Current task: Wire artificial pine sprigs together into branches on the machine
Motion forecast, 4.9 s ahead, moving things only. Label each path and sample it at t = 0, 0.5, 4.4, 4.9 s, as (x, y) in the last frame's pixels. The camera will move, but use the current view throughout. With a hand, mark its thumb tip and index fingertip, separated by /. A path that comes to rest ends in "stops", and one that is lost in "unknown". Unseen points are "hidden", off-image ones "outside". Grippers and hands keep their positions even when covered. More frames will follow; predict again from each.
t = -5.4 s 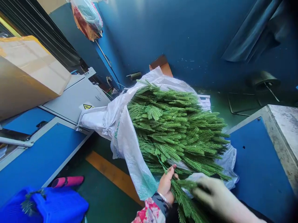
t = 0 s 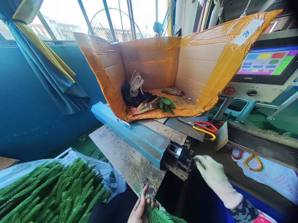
left hand: (146, 196)/(147, 187) (144, 197)/(145, 188) outside outside

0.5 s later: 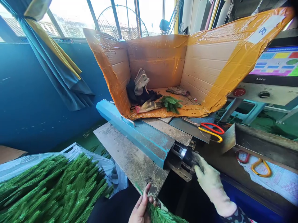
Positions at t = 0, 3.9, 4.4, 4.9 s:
left hand: (148, 196)/(149, 186) outside outside outside

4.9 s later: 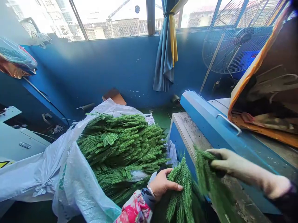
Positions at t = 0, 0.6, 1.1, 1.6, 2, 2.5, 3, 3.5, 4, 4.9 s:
large bundle of pine sprigs: (191, 192) (204, 192) (210, 199) (214, 202) (217, 213) (224, 204) outside outside outside outside
left hand: (183, 190)/(180, 174) (212, 197)/(198, 175) (196, 167)/(192, 166) (215, 182)/(211, 177) (219, 187)/(212, 178) (236, 185)/(228, 184) (269, 197)/(256, 193) outside outside outside
right hand: (212, 166)/(198, 159) (203, 184)/(199, 164) (230, 208)/(209, 175) (236, 211)/(223, 185) (240, 218)/(232, 190) unknown

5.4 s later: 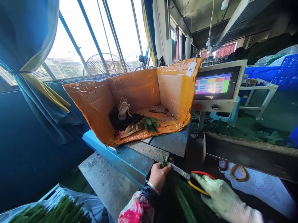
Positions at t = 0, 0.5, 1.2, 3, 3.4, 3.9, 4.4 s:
large bundle of pine sprigs: (177, 195) outside outside outside stops
red and yellow scissors: (193, 179) (185, 149) hidden (168, 161) stops
left hand: (175, 164)/(173, 168) (136, 193)/(139, 198) outside outside outside outside outside
right hand: (205, 192)/(191, 173) (189, 155)/(186, 145) outside unknown

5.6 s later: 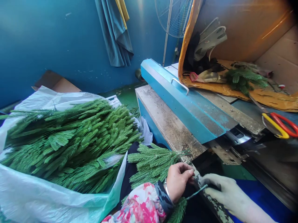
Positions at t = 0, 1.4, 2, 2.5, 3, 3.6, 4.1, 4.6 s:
pine sprig with wire stem: (179, 209) (180, 210) (178, 210) (177, 209) (176, 208) (179, 214) (182, 217) (180, 220)
left hand: (197, 170)/(195, 174) (206, 185)/(207, 184) (208, 189)/(209, 190) (196, 176)/(198, 179) (199, 179)/(193, 177) (200, 184)/(198, 184) (206, 189)/(201, 189) (204, 190)/(198, 187)
right hand: (205, 190)/(200, 190) (205, 190)/(197, 179) (198, 190)/(198, 194) (209, 189)/(206, 185) (194, 170)/(191, 171) (203, 185)/(197, 179) (206, 188)/(203, 190) (205, 190)/(200, 187)

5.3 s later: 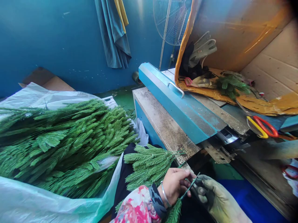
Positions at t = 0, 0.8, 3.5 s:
right hand: (202, 182)/(198, 179) (197, 187)/(196, 187) unknown

